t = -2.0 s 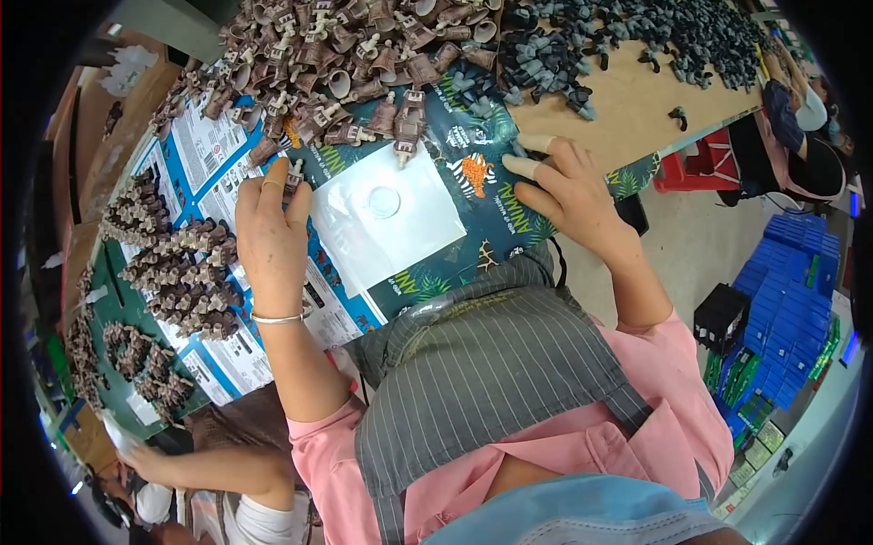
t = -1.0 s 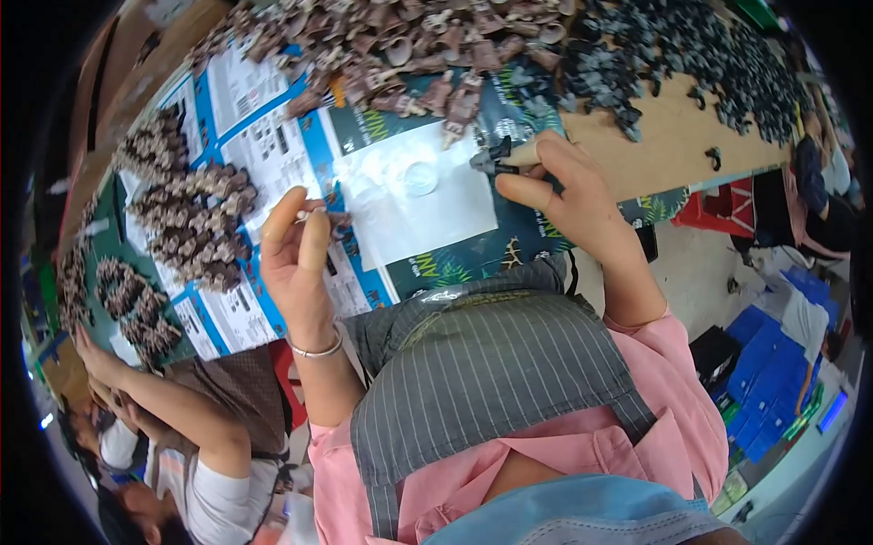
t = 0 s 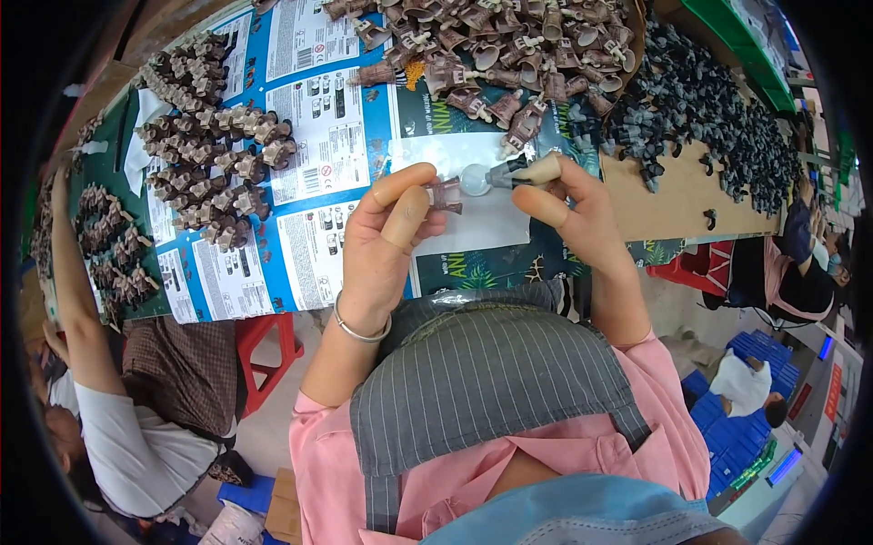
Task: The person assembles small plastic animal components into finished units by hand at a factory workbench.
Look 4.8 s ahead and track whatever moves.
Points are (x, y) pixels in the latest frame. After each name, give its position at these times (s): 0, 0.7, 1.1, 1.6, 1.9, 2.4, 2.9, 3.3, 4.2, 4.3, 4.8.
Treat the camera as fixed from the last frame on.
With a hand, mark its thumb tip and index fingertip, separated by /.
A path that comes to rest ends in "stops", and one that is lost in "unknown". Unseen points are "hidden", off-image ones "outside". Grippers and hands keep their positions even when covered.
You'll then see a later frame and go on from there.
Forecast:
brown plastic figure body: (442, 196) (401, 211) (404, 218) (389, 216) (380, 215) (268, 165) hidden hidden hidden hidden hidden
grey and black figure legs: (506, 173) (429, 211) (413, 212) (393, 213) (381, 214) hidden hidden hidden hidden hidden hidden
brown plastic figure body: hidden hidden hidden hidden hidden hidden (454, 80) (410, 136) (346, 187) (350, 186) (362, 189)
grey and black figure legs: hidden hidden hidden hidden hidden hidden hidden hidden (561, 178) (529, 199) (534, 203)
bunch of grey and black figure legs: hidden hidden hidden hidden hidden (601, 124) (629, 124) (590, 143) (581, 151) stops
left hand: (417, 197)/(423, 169) (411, 216)/(401, 182) (414, 224)/(403, 186) (423, 228)/(416, 186) (390, 237)/(363, 195) (338, 243)/(329, 228) (440, 126)/(473, 101) (408, 153)/(415, 118) (358, 202)/(333, 157) (362, 204)/(334, 158) (362, 208)/(341, 159)
right hand: (514, 199)/(518, 185) (440, 238)/(457, 227) (431, 238)/(434, 219) (417, 231)/(406, 213) (400, 228)/(390, 210) (298, 222)/(283, 210) (634, 130)/(652, 112) (596, 167)/(606, 135) (572, 195)/(573, 169) (544, 215)/(541, 189) (553, 228)/(565, 205)

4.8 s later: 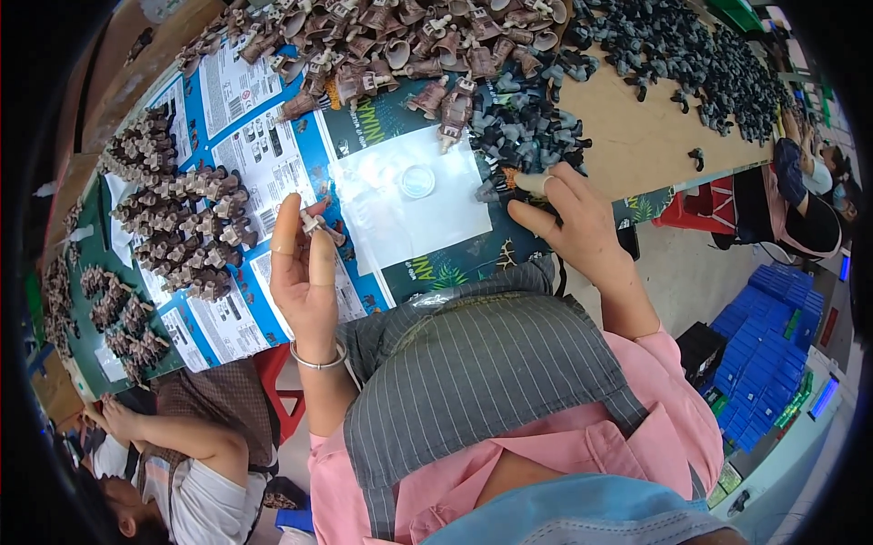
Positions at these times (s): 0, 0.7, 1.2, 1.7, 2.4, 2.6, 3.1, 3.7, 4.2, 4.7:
brown plastic figure body: (316, 218) (328, 240) (338, 227) (379, 206) (388, 204) (352, 220) (338, 246) (282, 261) (244, 272) hidden
grey and black figure legs: (491, 188) (427, 174) (423, 175) (431, 172) (411, 199) (374, 214) hidden hidden hidden hidden
left hand: (321, 236)/(290, 196) (337, 245)/(309, 210) (342, 243)/(321, 214) (374, 219)/(358, 185) (378, 215)/(368, 182) (352, 233)/(332, 202) (355, 248)/(337, 216) (373, 242)/(352, 208) (266, 266)/(218, 264) (310, 128)/(301, 92)
right hand: (519, 209)/(524, 182) (451, 198)/(451, 190) (444, 200)/(451, 190) (447, 197)/(452, 178) (424, 232)/(424, 206) (394, 243)/(400, 231) (369, 256)/(368, 241) (373, 247)/(353, 237) (520, 140)/(515, 111) (537, 152)/(523, 132)

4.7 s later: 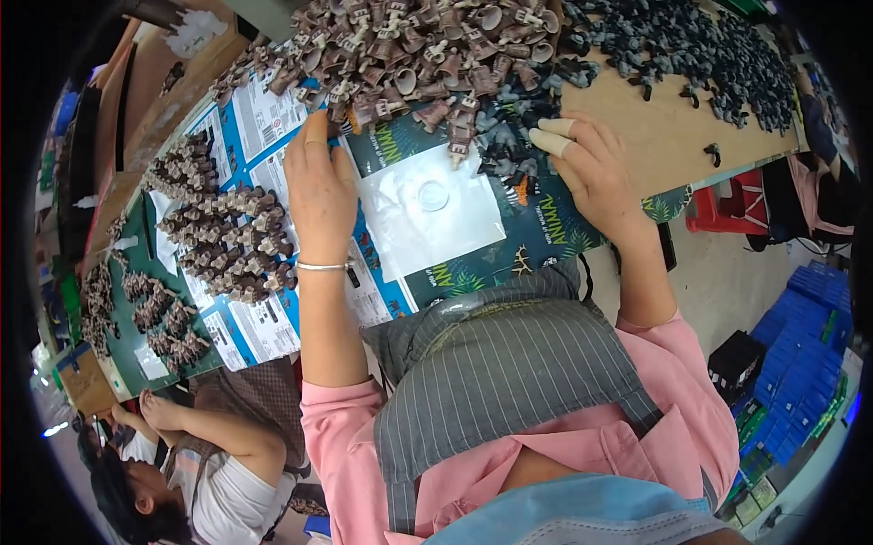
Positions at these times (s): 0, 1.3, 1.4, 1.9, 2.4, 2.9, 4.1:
brown plastic figure body: hidden (374, 224) (375, 226) (378, 227) (406, 221) (436, 218) (379, 251)
grey and black figure legs: hidden (499, 186) (456, 179) (447, 185) (453, 181) (470, 182) hidden
left hand: (340, 148)/(329, 116) (371, 244)/(353, 212) (374, 245)/(356, 213) (377, 246)/(361, 214) (401, 238)/(391, 207) (422, 230)/(426, 199) (397, 251)/(375, 224)
right hand: (550, 160)/(533, 142) (516, 202)/(520, 192) (481, 202)/(482, 194) (468, 207)/(468, 204) (477, 201)/(477, 188) (497, 198)/(498, 175) (428, 278)/(412, 265)

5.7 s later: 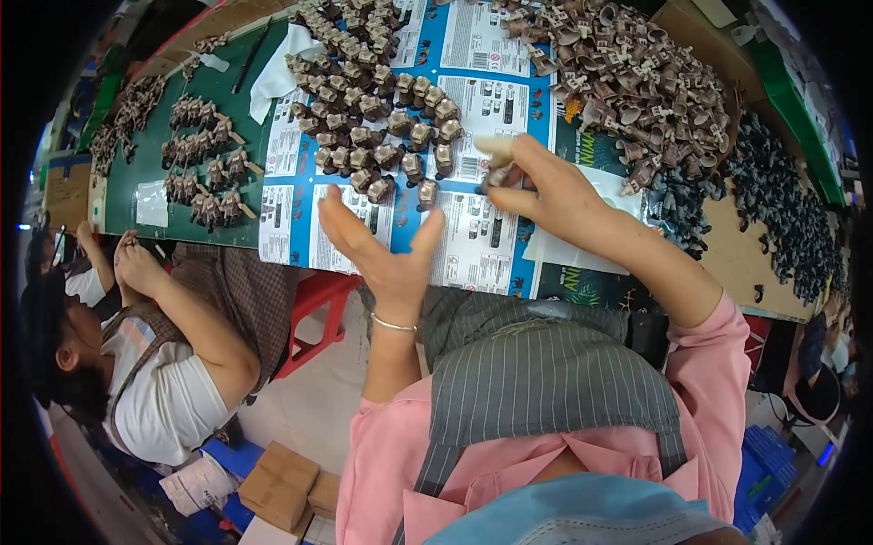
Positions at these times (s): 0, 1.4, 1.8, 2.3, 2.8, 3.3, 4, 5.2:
brown plastic figure body: hidden hidden hidden (538, 94) (482, 187) (496, 211) (495, 194) (522, 223)
grey and black figure legs: hidden hidden hidden hidden hidden (640, 233) (636, 220) (609, 210)
cluster of assembled brown figures: (371, 109) (364, 83) (378, 79) stops
left hand: (435, 214)/(329, 198) (389, 169)/(293, 133) (522, 161)/(534, 110) (541, 110)/(536, 84) (499, 193)/(507, 169) (497, 219)/(514, 185) (503, 211)/(494, 167) (508, 220)/(511, 195)
right hand: (500, 202)/(483, 160) (439, 140)/(425, 74) (600, 256)/(605, 241) (667, 225)/(676, 206) (643, 214)/(651, 183) (652, 243)/(649, 229) (649, 245)/(659, 227) (616, 234)/(623, 227)

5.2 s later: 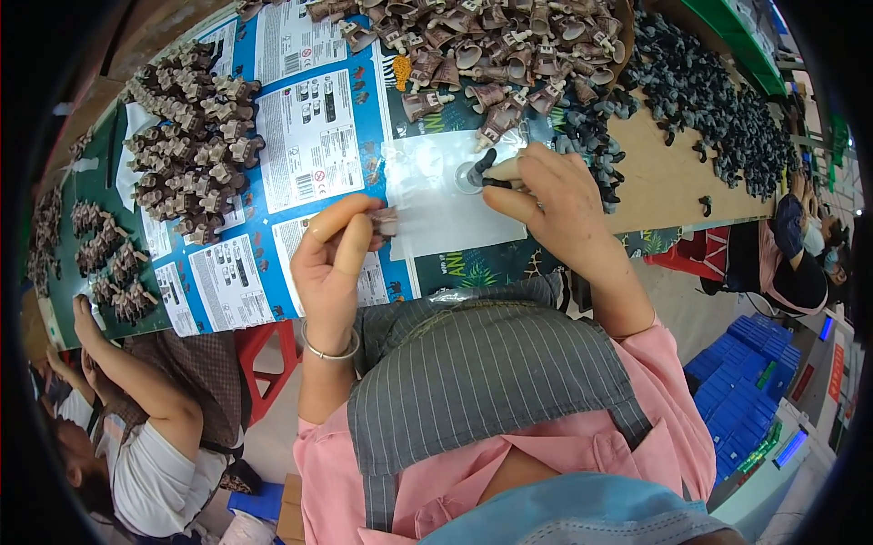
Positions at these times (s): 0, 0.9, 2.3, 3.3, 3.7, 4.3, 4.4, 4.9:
brown plastic figure body: (379, 222) (442, 199) hidden hidden hidden hidden hidden hidden
grey and black figure legs: (482, 172) (464, 188) hidden hidden hidden hidden hidden hidden
grey and black figure legs: hidden hidden hidden (530, 162) (515, 185) (527, 166) stops
left hand: (363, 224)/(358, 197) (424, 196)/(427, 167) (407, 217)/(395, 183) (376, 155)/(369, 117) (414, 137)/(416, 114) (371, 145)/(383, 117) (349, 152)/(356, 125) (429, 129)/(439, 95)
right hand: (498, 196)/(504, 186) (464, 222)/(474, 199) (405, 230)/(395, 215) (546, 170)/(546, 146) (546, 195)/(543, 166) (562, 167)/(570, 159) (554, 186)/(572, 171) (542, 186)/(555, 172)

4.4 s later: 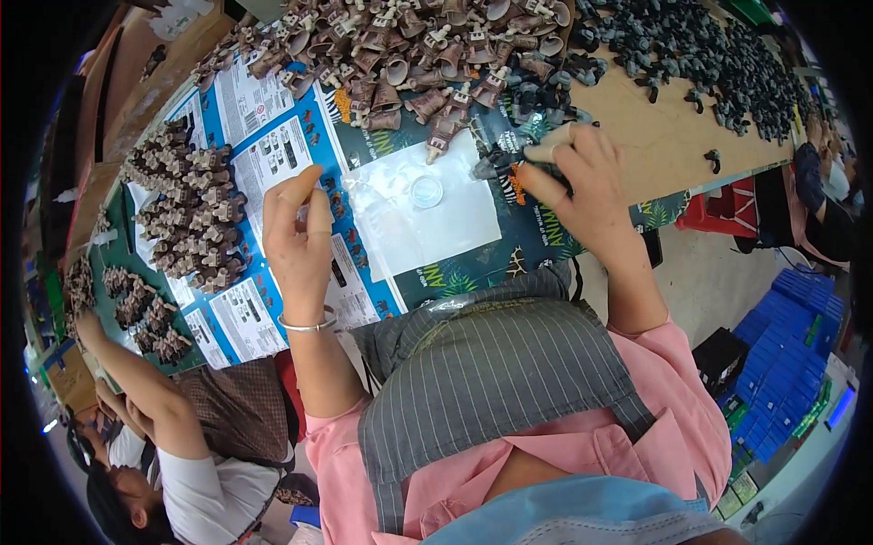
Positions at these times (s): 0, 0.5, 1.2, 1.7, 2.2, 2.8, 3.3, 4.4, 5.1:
brown plastic figure body: (383, 120) (383, 137) (338, 212) (389, 211) (412, 200) (317, 232) hidden hidden (312, 246)
grey and black figure legs: (491, 165) (494, 159) (441, 180) (442, 183) (432, 192) hidden hidden hidden (315, 234)
left hand: (318, 191)/(317, 166) (386, 151)/(386, 117) (330, 231)/(318, 199) (381, 225)/(369, 193) (385, 215)/(392, 182) (328, 235)/(308, 211) (341, 232)/(336, 225) (341, 220)/(330, 220) (331, 238)/(305, 215)
right hand: (528, 177)/(542, 158) (511, 181)/(521, 163) (457, 204)/(465, 193) (463, 205)/(465, 189) (449, 226)/(444, 205) (356, 247)/(362, 243) (342, 251)/(345, 240) (321, 236)/(325, 218) (384, 212)/(384, 199)

